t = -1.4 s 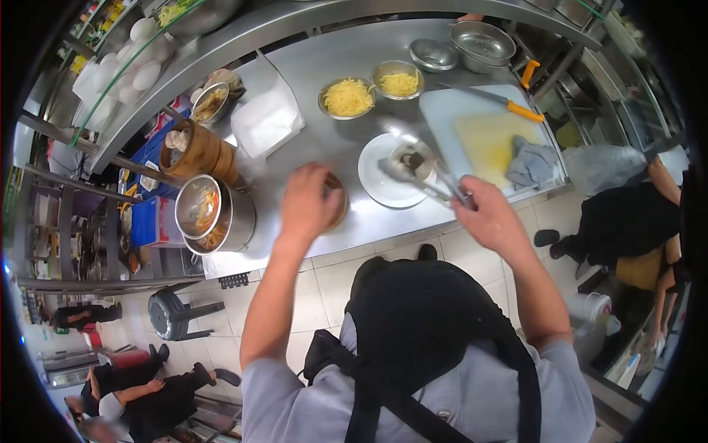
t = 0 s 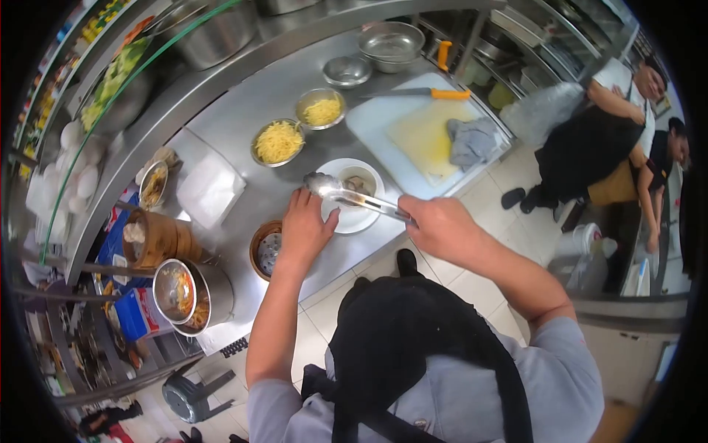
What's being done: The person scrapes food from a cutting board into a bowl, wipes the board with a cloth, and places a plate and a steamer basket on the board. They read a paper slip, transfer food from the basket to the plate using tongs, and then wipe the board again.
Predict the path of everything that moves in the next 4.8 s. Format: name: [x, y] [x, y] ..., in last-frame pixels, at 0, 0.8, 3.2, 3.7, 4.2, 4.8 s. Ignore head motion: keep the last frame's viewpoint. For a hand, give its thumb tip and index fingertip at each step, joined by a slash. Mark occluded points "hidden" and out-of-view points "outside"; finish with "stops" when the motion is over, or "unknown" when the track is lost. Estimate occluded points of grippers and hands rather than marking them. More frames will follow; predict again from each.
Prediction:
metal tongs: [360, 198] hidden hidden [553, 224] [574, 291] [559, 242]
small bamboo steamer basket: [273, 249] [273, 249] hidden [566, 136] [653, 260] hidden
small white bowl of food: [355, 184] [325, 247] hidden hidden hidden hidden
left hand: [333, 213]/[321, 198] [311, 265]/[311, 265] unknown
right hand: [414, 225]/[408, 213] [447, 205]/[444, 196] unknown

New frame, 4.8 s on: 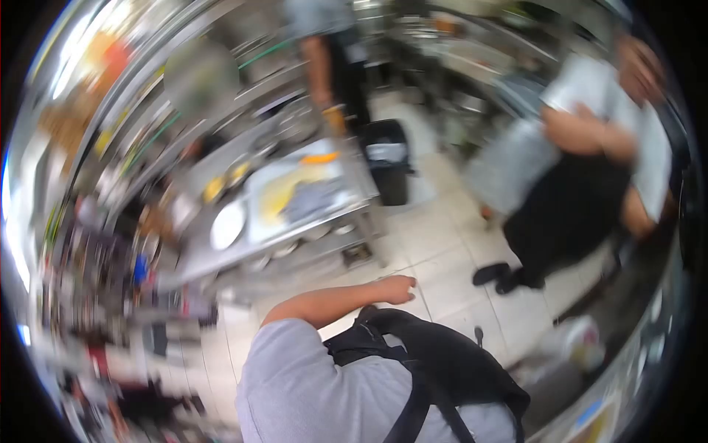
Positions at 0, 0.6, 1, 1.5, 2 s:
metal tongs: [479, 336] [400, 279] [375, 224] [365, 72] [308, 45]
left hand: [414, 299]/[415, 286] [297, 206]/[296, 196] [304, 200]/[305, 195] stops
right hand: [478, 366]/[482, 367] [406, 292]/[411, 294] [378, 229]/[386, 229] [358, 71]/[365, 76] [321, 44]/[324, 37]

